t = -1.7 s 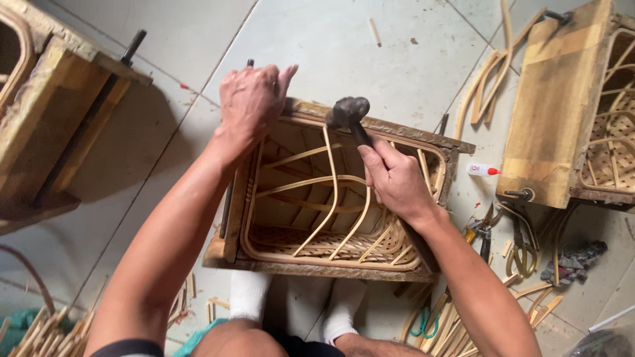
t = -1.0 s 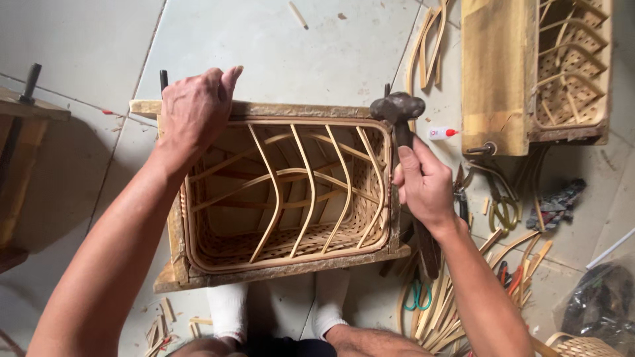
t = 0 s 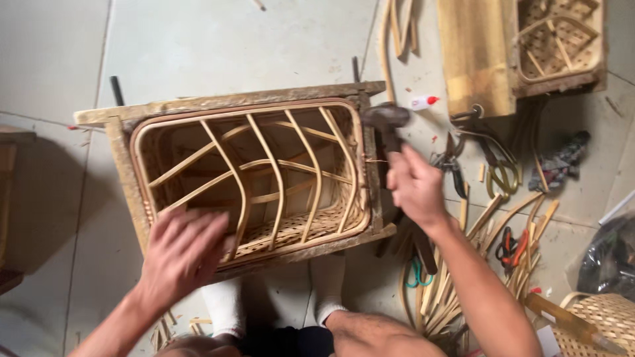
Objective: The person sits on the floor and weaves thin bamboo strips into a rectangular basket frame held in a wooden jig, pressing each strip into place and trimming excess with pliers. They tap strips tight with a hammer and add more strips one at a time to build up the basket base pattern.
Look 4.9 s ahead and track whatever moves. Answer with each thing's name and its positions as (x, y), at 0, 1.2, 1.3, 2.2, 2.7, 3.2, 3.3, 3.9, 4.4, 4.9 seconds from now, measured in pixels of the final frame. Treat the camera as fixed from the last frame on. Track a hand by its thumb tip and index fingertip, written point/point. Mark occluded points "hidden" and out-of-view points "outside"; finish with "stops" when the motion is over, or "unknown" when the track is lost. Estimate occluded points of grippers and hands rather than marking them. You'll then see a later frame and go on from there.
wooden jig holding a woven basket: (250, 180) (252, 177) (257, 178) (212, 112) (243, 122) (244, 121) (243, 119) (249, 122) (241, 117) (236, 121)
hammer with dark handle: (405, 178) (379, 277) (377, 281) (375, 142) (369, 229) (360, 153) (371, 185) (343, 260) (270, 275) (186, 263)
left hand: (231, 239)/(225, 210) (221, 276)/(234, 254) (229, 273)/(225, 249) (158, 180)/(123, 152) (166, 136)/(145, 94) (168, 127)/(148, 89) (168, 128)/(148, 89) (169, 124)/(146, 87) (165, 119)/(157, 94) (157, 220)/(173, 204)
right hand: (397, 156)/(396, 140) (377, 282)/(378, 262) (372, 279)/(372, 256) (364, 110)/(367, 100) (361, 205)/(360, 194) (348, 121)/(346, 120) (357, 155)/(353, 146) (346, 253)/(341, 228) (288, 268)/(267, 238) (216, 257)/(197, 224)

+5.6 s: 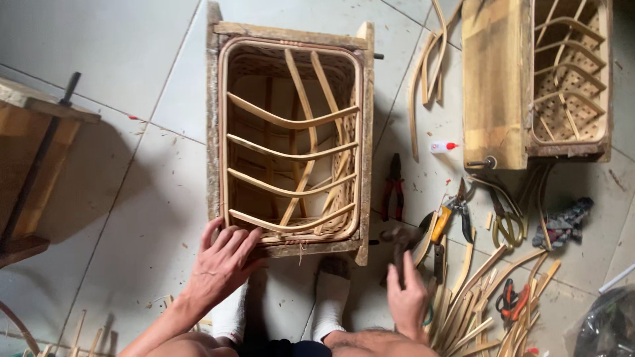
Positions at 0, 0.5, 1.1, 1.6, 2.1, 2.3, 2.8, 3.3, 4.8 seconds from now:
wooden jig holding a woven basket: (290, 142) (284, 143) (285, 152) (296, 163) (300, 163) (301, 160) (298, 160) (294, 160) (281, 164)
hammer with dark handle: (402, 268) (372, 281) (362, 287) stops
red-handled pliers: (394, 188) (394, 188) (404, 184) (294, 86) (259, 81) (255, 76) (273, 82) (269, 86) (393, 208)
left hand: (263, 260)/(258, 229) (257, 262)/(255, 237) (229, 247)/(226, 222) (238, 80)/(204, 42) (240, 77)/(209, 43) (240, 75)/(211, 43) (245, 73)/(214, 41) (230, 56)/(219, 37) (224, 76)/(205, 79)
right hand: (392, 265)/(407, 250) (363, 280)/(370, 267) (397, 191)/(409, 182) (319, 121)/(316, 120) (284, 110)/(281, 112) (280, 99)/(285, 110) (292, 105)/(297, 115) (288, 101)/(285, 115) (391, 224)/(393, 226)

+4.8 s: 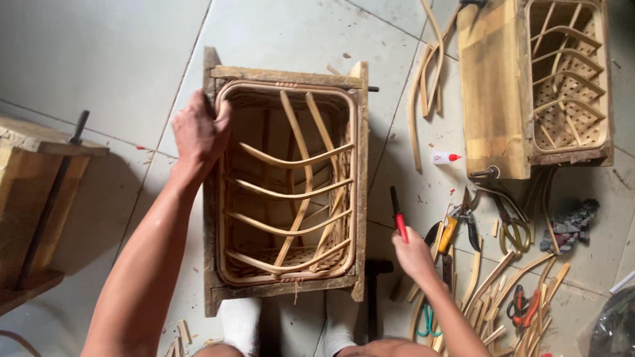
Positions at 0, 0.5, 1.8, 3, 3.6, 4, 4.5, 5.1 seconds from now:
wooden jig holding a woven basket: (286, 182) (274, 186) (265, 156) (259, 222) (293, 209) (304, 203) (308, 211) (308, 212)
red-handled pliers: (399, 220) (379, 208) (396, 192) stops
curved bamboo strip: (424, 79) (424, 79) (424, 79) (416, 90) (284, 222) (257, 225) (258, 234) (250, 235)
left hand: (227, 101)/(209, 105) (214, 105)/(200, 115) (201, 115)/(180, 106) (155, 267)/(134, 272) (230, 306)/(184, 262) (244, 303)/(235, 285) (250, 313)/(244, 294) (253, 310)/(245, 294)
right hand: (398, 235)/(399, 237) (374, 234)/(381, 218) (433, 231)/(447, 214) (422, 119)/(424, 120) (285, 148)/(267, 136) (222, 165)/(221, 142) (243, 189)/(244, 161) (238, 196)/(236, 169)

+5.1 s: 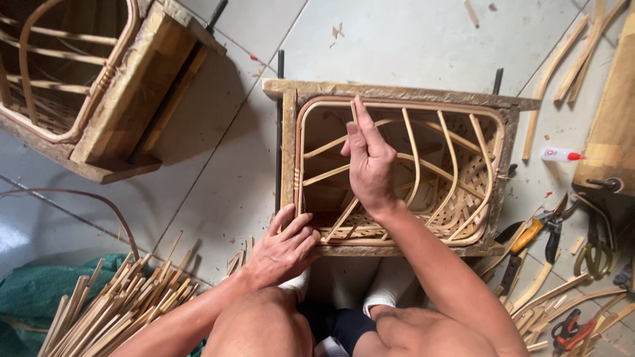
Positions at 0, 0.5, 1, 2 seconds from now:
wooden jig holding a woven basket: (397, 171) (397, 169) (395, 168) (386, 178)
curved bamboo strip: (361, 174) (362, 175) (363, 176) (396, 194)
left hand: (319, 250)/(317, 233) (321, 251)/(321, 228) (318, 120)/(321, 94) (287, 141)/(309, 117)
right hand: (348, 130)/(355, 99) (345, 128)/(354, 98) (343, 127)/(352, 99) (350, 149)/(361, 122)

